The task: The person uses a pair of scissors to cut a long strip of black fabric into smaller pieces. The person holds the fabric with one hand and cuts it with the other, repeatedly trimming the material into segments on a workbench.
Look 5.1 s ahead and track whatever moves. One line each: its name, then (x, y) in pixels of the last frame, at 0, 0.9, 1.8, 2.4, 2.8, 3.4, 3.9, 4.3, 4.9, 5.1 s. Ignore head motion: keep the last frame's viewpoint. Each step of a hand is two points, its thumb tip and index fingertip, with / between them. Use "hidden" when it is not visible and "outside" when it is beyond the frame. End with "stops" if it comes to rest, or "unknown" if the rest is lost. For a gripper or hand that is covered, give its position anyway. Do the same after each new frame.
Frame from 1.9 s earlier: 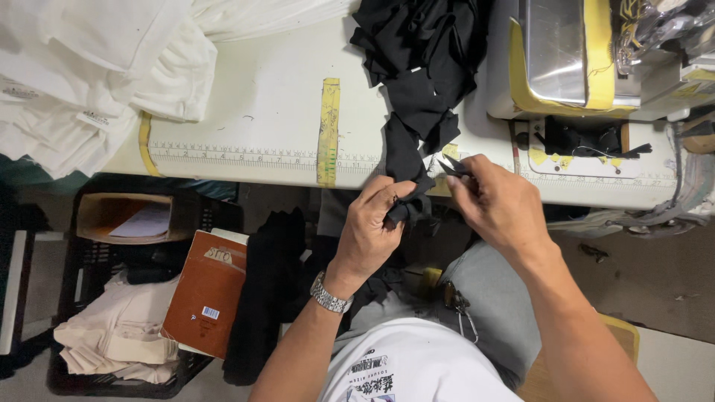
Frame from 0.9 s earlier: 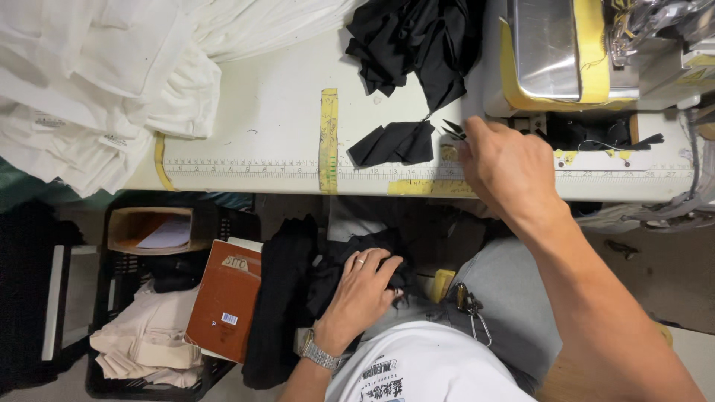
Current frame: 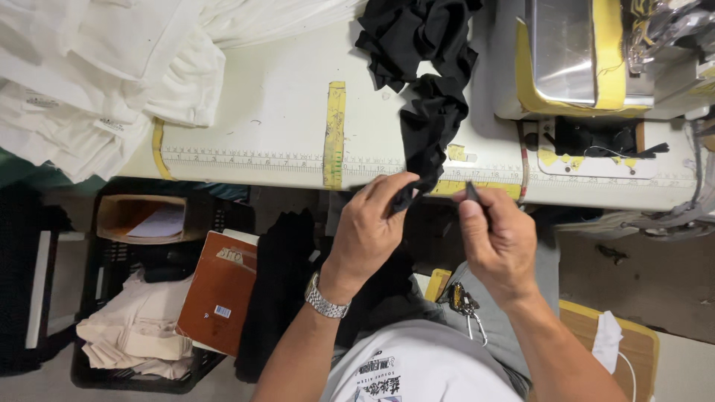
small black scissors (thread snips): (471, 193) (426, 206) (458, 209) (465, 160) (433, 130) (434, 202) (415, 180) (419, 199) (446, 179) (428, 190)
long black fabric strip: (430, 95) (413, 111) (401, 136) (431, 93) (424, 70) (412, 82) (410, 85) (412, 82) (410, 100) (407, 101)
left hand: (411, 193)/(421, 174) (384, 226)/(384, 220) (379, 235)/(401, 222) (383, 302)/(379, 290) (423, 314)/(420, 255) (417, 193)/(418, 182) (407, 240)/(407, 235) (395, 249)/(402, 247) (386, 214)/(404, 200) (387, 224)/(409, 212)
right hand: (470, 201)/(459, 195) (424, 214)/(429, 202) (460, 218)/(449, 213) (457, 175)/(473, 170) (439, 144)/(458, 141) (436, 213)/(430, 200) (419, 193)/(423, 180) (417, 211)/(420, 196) (444, 191)/(451, 184) (426, 202)/(430, 188)

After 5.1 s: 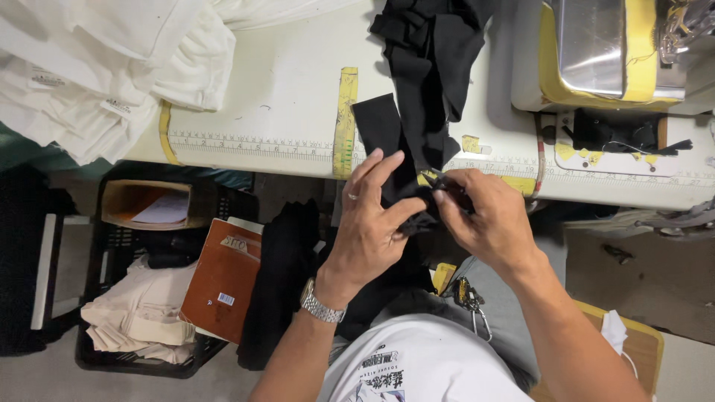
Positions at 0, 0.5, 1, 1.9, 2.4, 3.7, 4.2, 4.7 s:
small black scissors (thread snips): (440, 182) (465, 168) (478, 152) (439, 256) (433, 195) (428, 204) (441, 181) (467, 160)
long black fabric strip: (422, 89) (437, 89) (449, 61) (432, 75) (425, 84) (429, 93) (422, 92) (410, 92)
left hand: (398, 215)/(421, 204) (393, 218)/(420, 205) (371, 289)/(382, 276) (413, 194)/(436, 184) (407, 223)/(415, 190) (406, 207)/(415, 192) (409, 213)/(418, 213) (400, 199)/(418, 195)
right hand: (438, 194)/(442, 180) (467, 184)/(476, 175) (476, 161)/(478, 159) (426, 267)/(431, 241) (437, 208)/(442, 188) (434, 216)/(433, 205) (441, 192)/(444, 177) (469, 174)/(477, 161)

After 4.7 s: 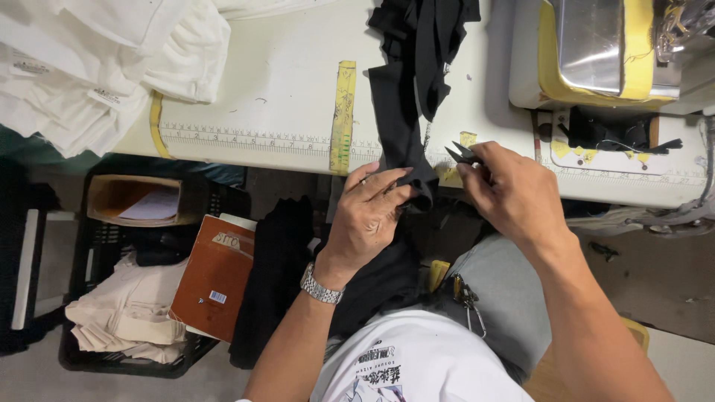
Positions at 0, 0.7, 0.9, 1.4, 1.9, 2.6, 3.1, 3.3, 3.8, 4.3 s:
small black scissors (thread snips): (465, 155) (463, 149) (471, 148) (429, 217) (425, 216) (422, 211) (422, 233) (464, 185) (428, 180) (462, 167)
long black fabric strip: (411, 84) (459, 19) (459, 19) (459, 19) (459, 19) (457, 59) (465, 40) (450, 53) (426, 56) (422, 61)
left hand: (399, 193)/(416, 189) (399, 283)/(414, 281) (414, 286)/(419, 250) (388, 257)/(386, 236) (388, 166)/(391, 158) (438, 133)/(433, 116) (426, 141)/(433, 137) (409, 171)/(411, 160) (418, 175)/(437, 154) (417, 188)/(424, 184)
right hand: (467, 169)/(475, 157) (464, 163)/(475, 152) (476, 165)/(486, 159) (424, 229)/(424, 227) (428, 222)/(427, 228) (417, 220)/(418, 225) (427, 244)/(427, 240) (466, 197)/(467, 187) (434, 195)/(434, 185) (466, 174)/(461, 172)

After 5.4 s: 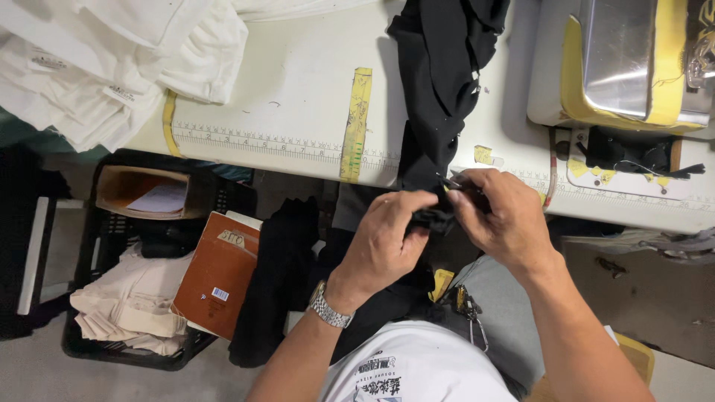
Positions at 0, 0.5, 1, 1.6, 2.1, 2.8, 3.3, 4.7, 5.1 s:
small black scissors (thread snips): (458, 184) (454, 201) (432, 214) (447, 183) (476, 176) (462, 199) (452, 201) (451, 156) (481, 162)
long black fabric strip: (439, 89) (431, 103) (434, 92) (435, 94) (437, 98) (440, 86) (433, 89) (438, 89) (429, 65)
left hand: (422, 226)/(438, 195) (394, 240)/(402, 221) (407, 232)/(411, 178) (418, 238)/(427, 222) (423, 229)/(424, 216) (429, 211)/(453, 186) (422, 217)/(439, 197) (411, 242)/(435, 224) (357, 288)/(398, 261)
right hand: (455, 190)/(460, 178) (457, 213)/(463, 199) (429, 224)/(432, 208) (449, 195)/(454, 181) (477, 190)/(488, 183) (469, 212)/(467, 209) (460, 214)/(464, 204) (458, 172)/(462, 165) (480, 173)/(497, 172)

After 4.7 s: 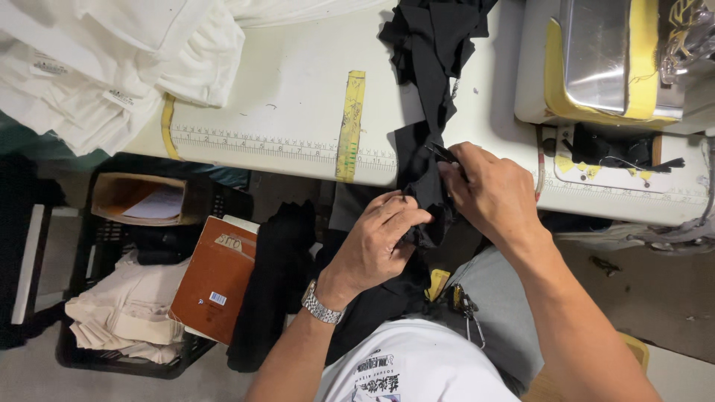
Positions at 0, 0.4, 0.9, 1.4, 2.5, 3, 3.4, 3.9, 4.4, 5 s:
small black scissors (thread snips): (444, 154) (473, 159) (438, 225) (414, 210) (426, 177) (460, 177) (435, 174) (464, 170) (439, 197) (442, 181)
long black fabric strip: (430, 89) (420, 65) (405, 113) (405, 113) (418, 94) (420, 90) (424, 89) (430, 91) (439, 96) (438, 106)
left hand: (406, 237)/(429, 218) (354, 280)/(394, 251) (393, 284)/(413, 264) (418, 297)/(426, 270) (412, 212)/(416, 204) (401, 196)/(418, 185) (397, 215)/(420, 202) (395, 196)/(420, 180) (430, 194)/(429, 194) (410, 239)/(428, 224)
right hand: (451, 169)/(455, 162) (472, 170)/(488, 168) (434, 235)/(444, 239) (415, 216)/(415, 221) (437, 191)/(438, 175) (461, 187)/(461, 179) (437, 185)/(446, 175) (464, 186)/(477, 172) (438, 209)/(443, 197) (445, 194)/(450, 185)

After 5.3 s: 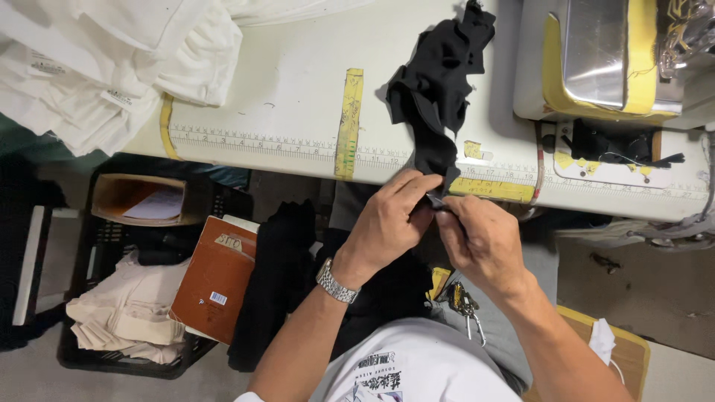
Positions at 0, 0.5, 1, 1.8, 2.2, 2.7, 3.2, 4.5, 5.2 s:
small black scissors (thread snips): (437, 202) (469, 184) (429, 187) (456, 192) (436, 171) (431, 210) (450, 164) (461, 163) (487, 138)
long black fabric strip: (436, 100) (431, 109) (418, 122) (420, 124) (418, 131) (433, 133) (419, 142) (430, 146) (426, 145)
left hand: (425, 203)/(449, 174) (412, 219)/(422, 207) (398, 230)/(400, 222) (405, 218)/(419, 198) (385, 224)/(406, 218) (415, 201)/(423, 193) (384, 220)/(401, 208) (411, 216)/(433, 191) (412, 209)/(435, 191)
right hand: (442, 213)/(440, 205) (473, 194)/(463, 192) (429, 200)/(435, 186) (461, 198)/(452, 195) (436, 183)/(442, 180) (436, 220)/(431, 213) (447, 177)/(457, 174) (465, 174)/(467, 176) (481, 158)/(494, 152)

